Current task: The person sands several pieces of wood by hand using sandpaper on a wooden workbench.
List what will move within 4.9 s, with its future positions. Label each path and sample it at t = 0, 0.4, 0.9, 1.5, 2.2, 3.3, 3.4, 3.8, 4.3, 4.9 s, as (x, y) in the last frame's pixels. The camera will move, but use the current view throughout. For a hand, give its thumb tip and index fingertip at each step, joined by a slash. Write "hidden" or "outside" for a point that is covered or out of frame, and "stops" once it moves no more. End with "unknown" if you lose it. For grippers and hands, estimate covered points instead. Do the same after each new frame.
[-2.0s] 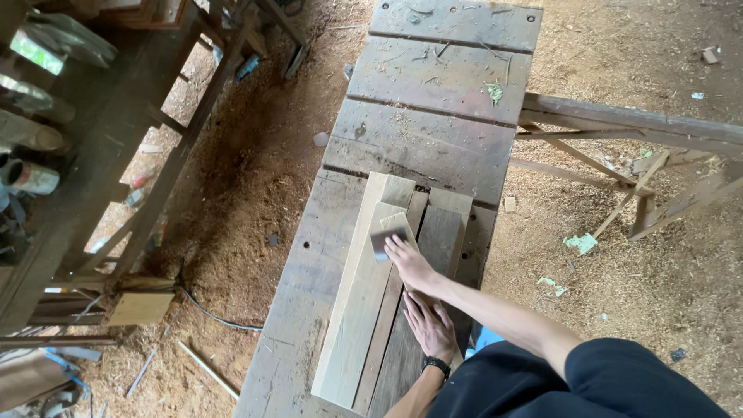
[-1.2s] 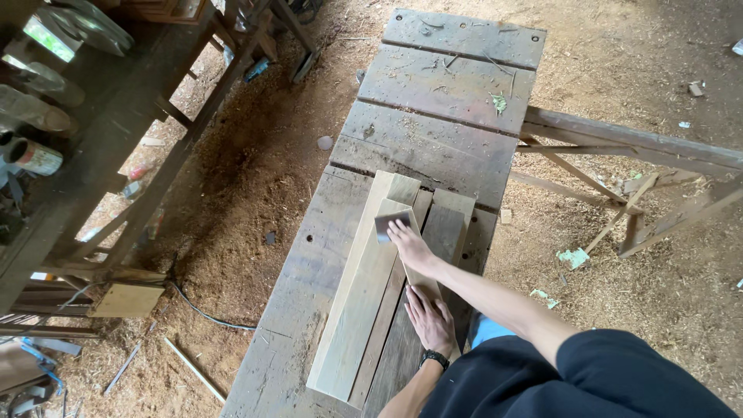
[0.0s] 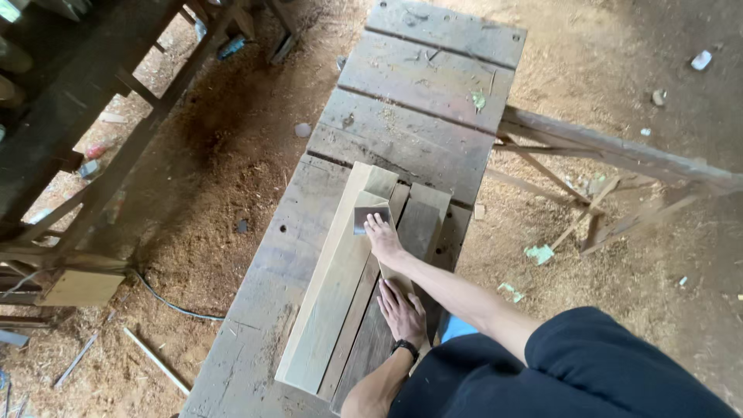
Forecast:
dark brown sandpaper sheet: (370, 218) (398, 253) (375, 213) (391, 249) (374, 211) (400, 258) (399, 268) (374, 215) (398, 235) (397, 257)
short pale wooden plank: (395, 274) (401, 277) (398, 274) (403, 283) (401, 273) (407, 276) (406, 278) (397, 280) (409, 277) (404, 270)
right hand: (377, 239)/(367, 221) (408, 275)/(395, 257) (378, 232)/(370, 216) (397, 265)/(387, 248) (379, 228)/(370, 214) (421, 271)/(400, 263) (415, 290)/(403, 274) (382, 230)/(374, 219) (417, 252)/(399, 240) (417, 276)/(399, 261)

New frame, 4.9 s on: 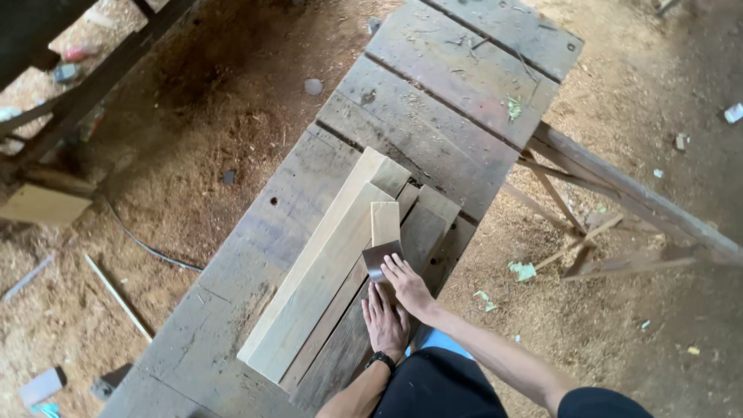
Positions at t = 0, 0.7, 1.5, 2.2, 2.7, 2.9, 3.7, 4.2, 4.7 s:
dark brown sandpaper sheet: (383, 259) (386, 259) (367, 201) (376, 189) (389, 238) (392, 250) (387, 208) (391, 201) (397, 259)
short pale wooden plank: (389, 275) (386, 272) (378, 277) (376, 266) (386, 267) (390, 271) (387, 282) (385, 279) (385, 276)
right hand: (400, 281)/(385, 263) (399, 282)/(384, 262) (376, 225)/(366, 206) (389, 209)/(376, 190) (409, 259)/(392, 245) (408, 269)/(396, 254) (382, 229)/(384, 229) (380, 218)/(380, 215) (384, 276)/(387, 276)

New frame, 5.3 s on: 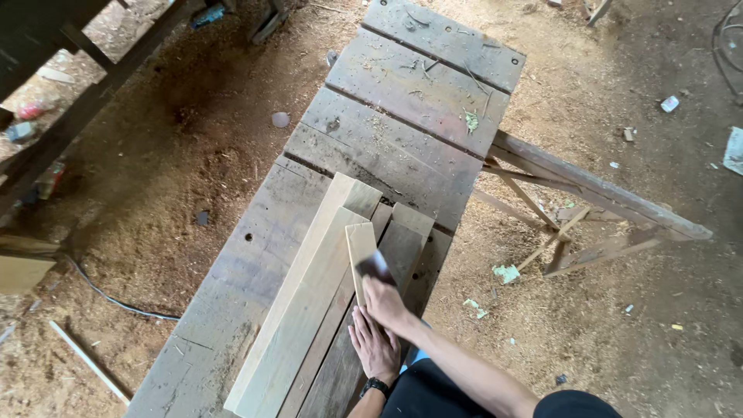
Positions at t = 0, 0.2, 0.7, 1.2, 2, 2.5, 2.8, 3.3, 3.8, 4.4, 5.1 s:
dark brown sandpaper sheet: (374, 269) (376, 274) (373, 281) (361, 225) (364, 238) (364, 219) (368, 237) (368, 216) (386, 274) (371, 226) (372, 229)
right hand: (364, 289)/(366, 283) (365, 298)/(366, 284) (362, 299)/(365, 291) (351, 241)/(354, 240) (356, 255)/(357, 252) (353, 233)/(355, 225) (359, 255)/(361, 256) (354, 227)/(358, 224) (377, 293)/(381, 293) (359, 239)/(361, 229) (363, 244)/(363, 237)

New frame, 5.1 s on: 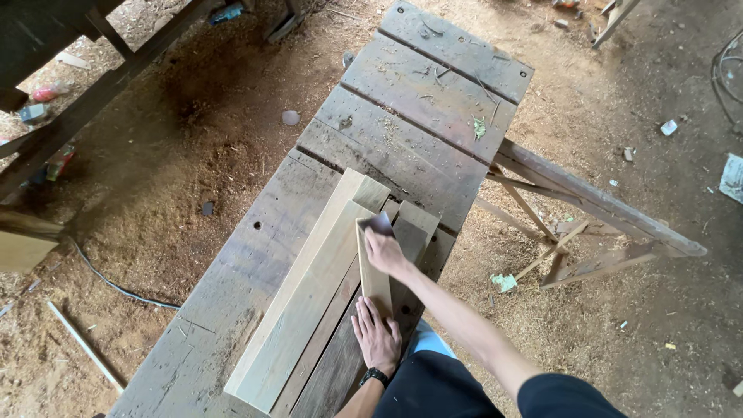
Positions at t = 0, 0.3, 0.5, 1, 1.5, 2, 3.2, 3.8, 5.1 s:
dark brown sandpaper sheet: (375, 225) (368, 213) (381, 261) (369, 207) (394, 260) (385, 228) (390, 255) (377, 238) (371, 197)
short pale wooden plank: (376, 289) (374, 289) (376, 290) (373, 287) (380, 286) (378, 276) (384, 280) (384, 294) (383, 274)
left hand: (388, 320)/(364, 299) (387, 320)/(363, 299) (389, 318)/(364, 299) (387, 319)/(362, 299) (396, 318)/(370, 296) (394, 312)/(369, 292) (397, 318)/(373, 297) (397, 320)/(373, 302) (398, 308)/(372, 288)
right hand: (366, 239)/(367, 232) (359, 227)/(361, 223) (372, 275)/(373, 271) (355, 215)/(360, 214) (385, 274)/(386, 270) (375, 242)/(378, 239) (379, 268)/(384, 271) (367, 254)/(369, 252) (369, 215)/(373, 216)

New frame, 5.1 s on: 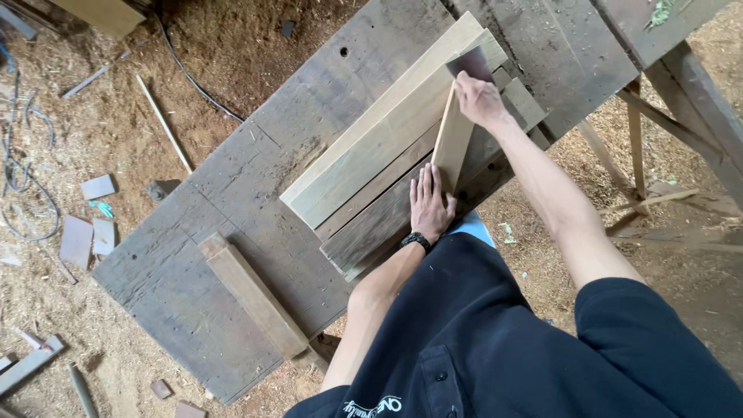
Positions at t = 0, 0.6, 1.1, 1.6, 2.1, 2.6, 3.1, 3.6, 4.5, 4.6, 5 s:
dark brown sandpaper sheet: (469, 65) (467, 77) (459, 127) (474, 100) (537, 235) (508, 167) (490, 156) (479, 151) (445, 153) (453, 136) (471, 91)
short pale wooden plank: (448, 157) (450, 157) (449, 155) (450, 157) (449, 160) (446, 182) (437, 186) (435, 185) (442, 161) stops
left hand: (450, 196)/(432, 166) (452, 194)/(435, 165) (451, 197)/(434, 167) (451, 197)/(434, 168) (441, 215)/(435, 180) (458, 226)/(434, 186) (450, 232)/(429, 198) (445, 225)/(424, 195) (431, 210)/(425, 187) (429, 211)/(425, 184) (427, 208)/(435, 178)
right hand: (457, 87)/(461, 91) (460, 100)/(466, 108) (446, 140)/(452, 145) (459, 111)/(466, 112) (540, 232)/(538, 237) (508, 174)/(508, 178) (492, 157)/(492, 161) (483, 153)/(485, 158) (451, 178)/(433, 163) (457, 159)/(438, 146) (466, 120)/(455, 100)

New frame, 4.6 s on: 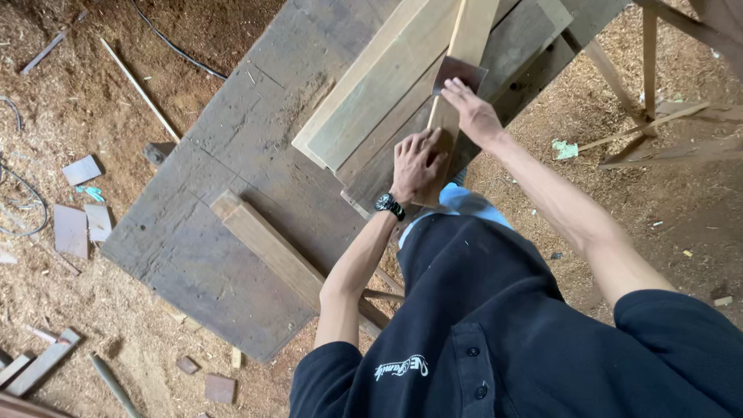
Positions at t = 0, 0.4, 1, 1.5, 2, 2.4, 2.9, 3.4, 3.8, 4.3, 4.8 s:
dark brown sandpaper sheet: (459, 78) (473, 29) outside (453, 101) (463, 118) (463, 83) (453, 143) (467, 97) (461, 94) (453, 132) (469, 54)
short pale wooden plank: (452, 99) (452, 102) (450, 99) (446, 103) (446, 120) (447, 123) (453, 123) (452, 123) (453, 120) (447, 120) (444, 119)
left hand: (443, 156)/(437, 129) (439, 156)/(445, 124) (426, 162)/(437, 126) (439, 163)/(436, 130) (436, 163)/(442, 136) (431, 162)/(441, 139) (437, 164)/(438, 129) (437, 164)/(438, 128) (440, 159)/(437, 124) (435, 160)/(432, 125) (432, 158)/(429, 125)
right hand: (465, 102)/(444, 90) (470, 61)/(457, 40) (475, 29)/(461, 5) (451, 130)/(440, 108) (460, 144)/(448, 123) (461, 108)/(447, 89) (455, 172)/(443, 150) (461, 128)/(454, 101) (463, 125)/(449, 102) (454, 164)/(442, 138) (465, 90)/(456, 63)

